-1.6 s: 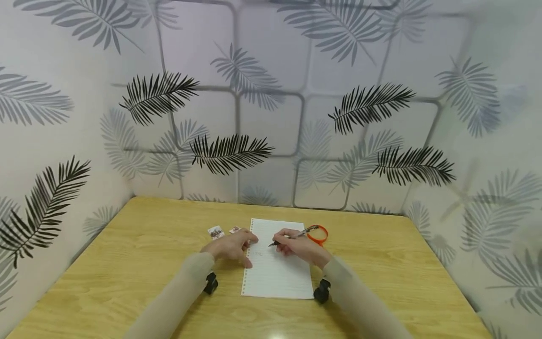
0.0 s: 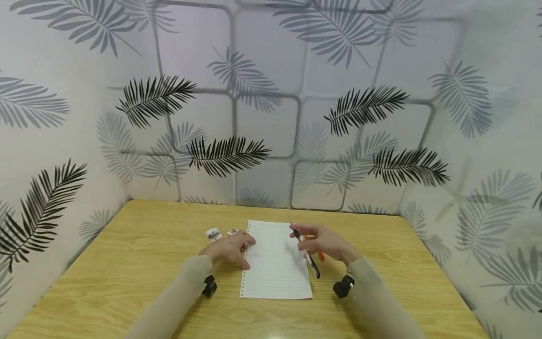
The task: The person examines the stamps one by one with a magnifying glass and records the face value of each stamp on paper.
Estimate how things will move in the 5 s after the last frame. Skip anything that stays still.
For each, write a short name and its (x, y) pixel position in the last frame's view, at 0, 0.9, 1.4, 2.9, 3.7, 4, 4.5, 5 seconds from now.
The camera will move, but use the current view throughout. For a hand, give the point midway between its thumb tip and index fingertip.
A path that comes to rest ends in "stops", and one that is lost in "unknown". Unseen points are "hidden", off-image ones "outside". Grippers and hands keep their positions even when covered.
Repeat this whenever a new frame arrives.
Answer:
black pen: (307, 253) (326, 251) (336, 253) stops
orange magnifying glass: (319, 252) (319, 252) (319, 252) (319, 252) (319, 252) (319, 252) (319, 252) (314, 240)
right hand: (294, 231) (315, 228) (327, 230) (333, 235) (334, 231) (329, 229) (315, 237) (313, 243)

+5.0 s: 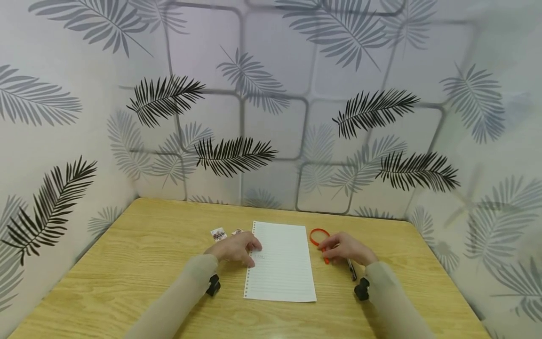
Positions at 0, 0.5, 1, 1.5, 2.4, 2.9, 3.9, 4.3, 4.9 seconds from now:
orange magnifying glass: (322, 242) (319, 242) (320, 240) (316, 236) (293, 237) (282, 242) (252, 249) (241, 254) (226, 259)
left hand: (261, 250) (260, 250) (261, 249) (258, 245) (236, 237) (221, 243) (214, 250) stops
right hand: (318, 246) (318, 247) (319, 244) (315, 240) (296, 244) (286, 248) (262, 256) (251, 259) (239, 265)

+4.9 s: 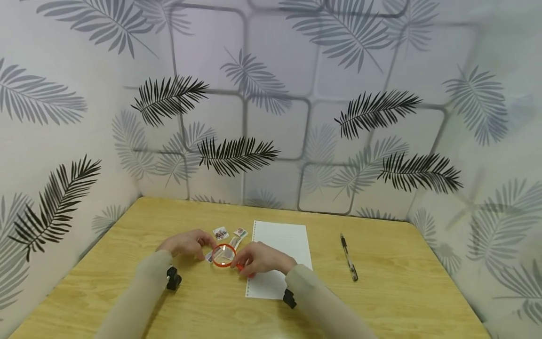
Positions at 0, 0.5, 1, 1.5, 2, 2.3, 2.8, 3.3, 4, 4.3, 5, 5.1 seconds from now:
orange magnifying glass: (228, 258) (220, 259) (219, 261) (217, 261) (215, 261) (214, 259) (213, 260) (216, 261) (244, 250) (264, 243) (283, 240) (285, 240)
left hand: (216, 248) (215, 248) (214, 247) (214, 247) (214, 247) (214, 247) (213, 245) (213, 245) (227, 231) (237, 226) (258, 228) (260, 228)
right hand: (241, 264) (234, 264) (232, 266) (230, 265) (229, 265) (228, 265) (229, 265) (230, 266) (252, 259) (266, 251) (282, 248) (285, 247)

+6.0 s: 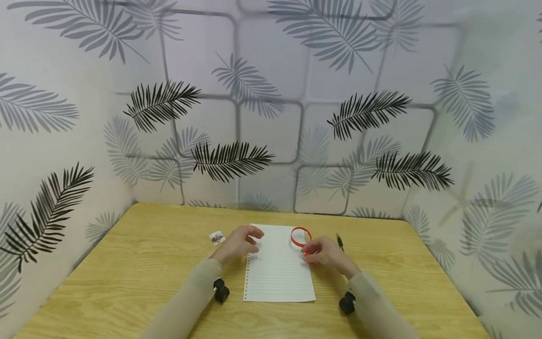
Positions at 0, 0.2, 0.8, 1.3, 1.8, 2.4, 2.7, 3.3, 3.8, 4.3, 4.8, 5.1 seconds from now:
black pen: (341, 246) (341, 246) (341, 246) (341, 246) (341, 246) (341, 246) (341, 246) (341, 246) (337, 256) stops
orange magnifying glass: (303, 241) (308, 242) (318, 242) stops
left hand: (263, 236) (264, 239) (262, 246) (262, 253) stops
right hand: (302, 249) (305, 250) (313, 250) (315, 250) (315, 250) (317, 247) (322, 244) (337, 242) (334, 245) stops

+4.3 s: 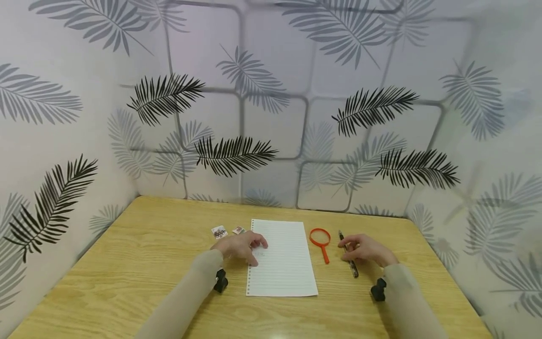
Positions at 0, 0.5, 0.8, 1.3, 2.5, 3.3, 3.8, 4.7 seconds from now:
black pen: (348, 254) (348, 254) (347, 255) (347, 253) (325, 241) (326, 232) (319, 234) (297, 240)
right hand: (336, 245) (336, 245) (336, 245) (336, 243) (319, 232) (314, 230) (308, 224) (282, 239)

